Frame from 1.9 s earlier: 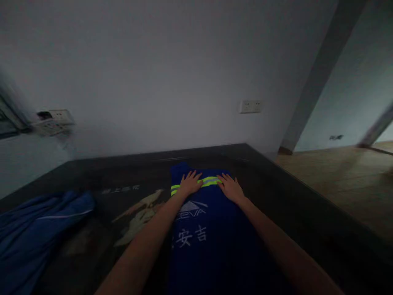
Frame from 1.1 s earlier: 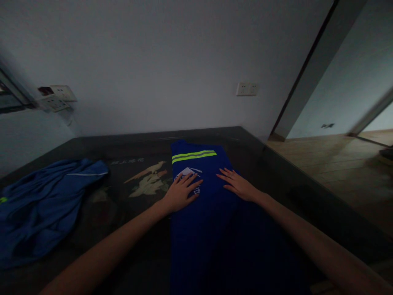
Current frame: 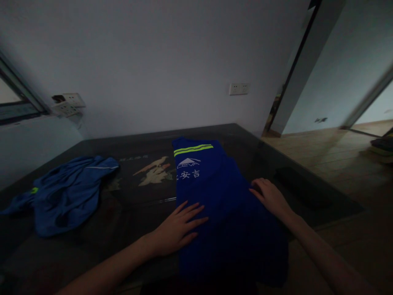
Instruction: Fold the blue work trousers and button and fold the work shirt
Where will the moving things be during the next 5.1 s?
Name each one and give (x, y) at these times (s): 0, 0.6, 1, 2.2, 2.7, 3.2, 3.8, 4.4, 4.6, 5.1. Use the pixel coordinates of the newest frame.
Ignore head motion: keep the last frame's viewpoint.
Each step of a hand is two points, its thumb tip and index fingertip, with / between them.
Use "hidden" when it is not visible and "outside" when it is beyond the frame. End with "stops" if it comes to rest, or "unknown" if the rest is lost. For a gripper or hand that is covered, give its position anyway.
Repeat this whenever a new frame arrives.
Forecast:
royal blue work shirt with reflective stripe: (221, 209) (221, 209) (221, 209) (221, 209) (230, 229) (232, 207) (216, 200) (214, 197) stops
right hand: (250, 188)/(251, 189) (242, 206)/(234, 194) (258, 213)/(248, 200) (281, 249)/(263, 242) (277, 226)/(261, 207) (273, 186)/(268, 193) (235, 178)/(240, 177) (231, 167)/(235, 171) (233, 170)/(236, 168) (264, 211)/(267, 216)

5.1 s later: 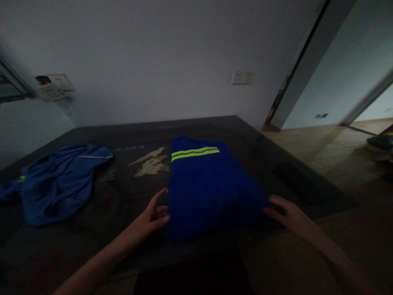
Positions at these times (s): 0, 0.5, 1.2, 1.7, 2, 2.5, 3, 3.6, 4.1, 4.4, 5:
royal blue work shirt with reflective stripe: (210, 189) (214, 196) (215, 200) (214, 199) (214, 199) (219, 203) (221, 197) (208, 168) (204, 173) (202, 166) (206, 168)
left hand: (173, 213)/(168, 190) (180, 227)/(184, 218) (183, 174)/(175, 161) (182, 175)/(176, 163) (185, 170)/(183, 169) (182, 187)/(184, 180) (183, 174)/(185, 171) (177, 136)/(176, 137) (175, 147)/(174, 137) (172, 140)/(170, 132) (175, 149)/(177, 141)
right hand: (262, 205)/(264, 209) (266, 201)/(271, 217) (236, 172)/(240, 169) (234, 170)/(234, 165) (232, 173)/(236, 171) (251, 176)/(253, 169) (250, 160)/(247, 156) (213, 124)/(214, 123) (212, 135)/(214, 133) (209, 125)/(212, 123) (209, 137)/(212, 132)

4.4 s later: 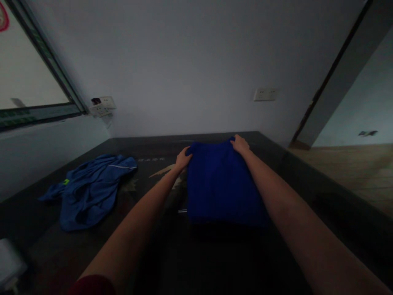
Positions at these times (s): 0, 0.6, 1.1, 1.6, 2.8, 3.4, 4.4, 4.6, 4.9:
royal blue work shirt with reflective stripe: (221, 185) (225, 187) (225, 188) (226, 189) (230, 207) (232, 208) (236, 205) stops
left hand: (192, 156)/(191, 147) (194, 165)/(196, 156) (188, 186)/(190, 172) (206, 218)/(199, 184) (185, 224)/(189, 212) (194, 236)/(191, 206) (194, 285)/(205, 249) (190, 272)/(195, 240) (196, 258)/(201, 230)
right hand: (231, 142)/(233, 140) (230, 154)/(233, 149) (262, 173)/(260, 170) (268, 206)/(265, 188) (292, 230)/(287, 212) (294, 207)/(289, 203) (187, 165)/(189, 162) (191, 159)/(192, 159) (195, 160)/(196, 158)

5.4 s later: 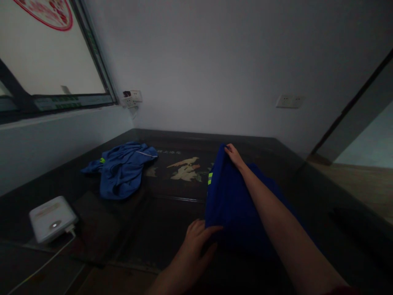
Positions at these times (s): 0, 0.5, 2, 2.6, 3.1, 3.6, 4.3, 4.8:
left hand: (212, 246)/(224, 230) (212, 246)/(224, 231) (209, 239)/(215, 218) (209, 176)/(205, 170) (219, 158)/(215, 155) (218, 163)/(211, 154) (212, 162)/(208, 162) (212, 160)/(211, 153)
right hand: (223, 147)/(224, 150) (223, 145)/(224, 147) (208, 159)/(210, 158) (254, 167)/(261, 171) (258, 170)/(259, 172) (261, 169)/(263, 165) (260, 173)/(257, 167) (264, 173)/(263, 168)

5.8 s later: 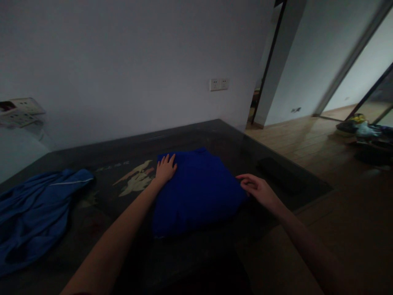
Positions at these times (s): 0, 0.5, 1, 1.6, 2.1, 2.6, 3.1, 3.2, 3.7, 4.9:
royal blue work shirt with reflective stripe: (196, 192) (196, 188) (194, 184) (194, 177) (193, 176) (194, 187) (198, 193) stops
left hand: (176, 163)/(174, 155) (175, 226)/(184, 207) (165, 222)/(188, 204) (170, 200)/(181, 186) (171, 200)/(179, 186) (169, 226)/(187, 207) (178, 239)/(191, 216) (184, 242)/(192, 215) (198, 228)/(205, 205) (193, 209)/(199, 196)
right hand: (242, 185)/(239, 178) (243, 205)/(244, 204) (246, 193)/(249, 197) (240, 194)/(239, 191) (228, 186)/(234, 190) (237, 197)/(242, 199) (250, 206)/(255, 209) (253, 197)/(254, 202) (239, 193)/(247, 202) (197, 161)/(197, 155)

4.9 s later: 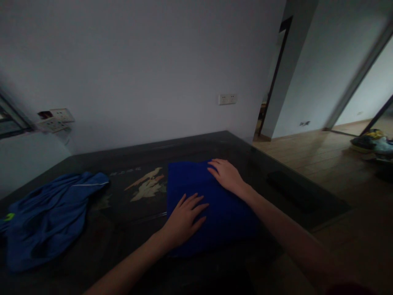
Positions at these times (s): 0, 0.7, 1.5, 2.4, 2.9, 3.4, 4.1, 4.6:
royal blue work shirt with reflective stripe: (208, 205) (208, 205) (208, 205) (208, 205) (209, 206) (209, 207) (221, 176) (240, 152)
left hand: (203, 219)/(209, 206) (201, 215)/(208, 204) (186, 176)/(186, 171) (170, 177)/(169, 177) (177, 172)/(177, 167) (178, 175)/(177, 166) (189, 161)/(188, 150) (210, 142)/(208, 134)
right hand: (208, 171)/(207, 165) (201, 167)/(202, 163) (209, 174)/(208, 170) (256, 198)/(250, 193) (237, 201)/(234, 201) (237, 199)/(231, 186) (244, 165)/(234, 156) (261, 146)/(255, 138)

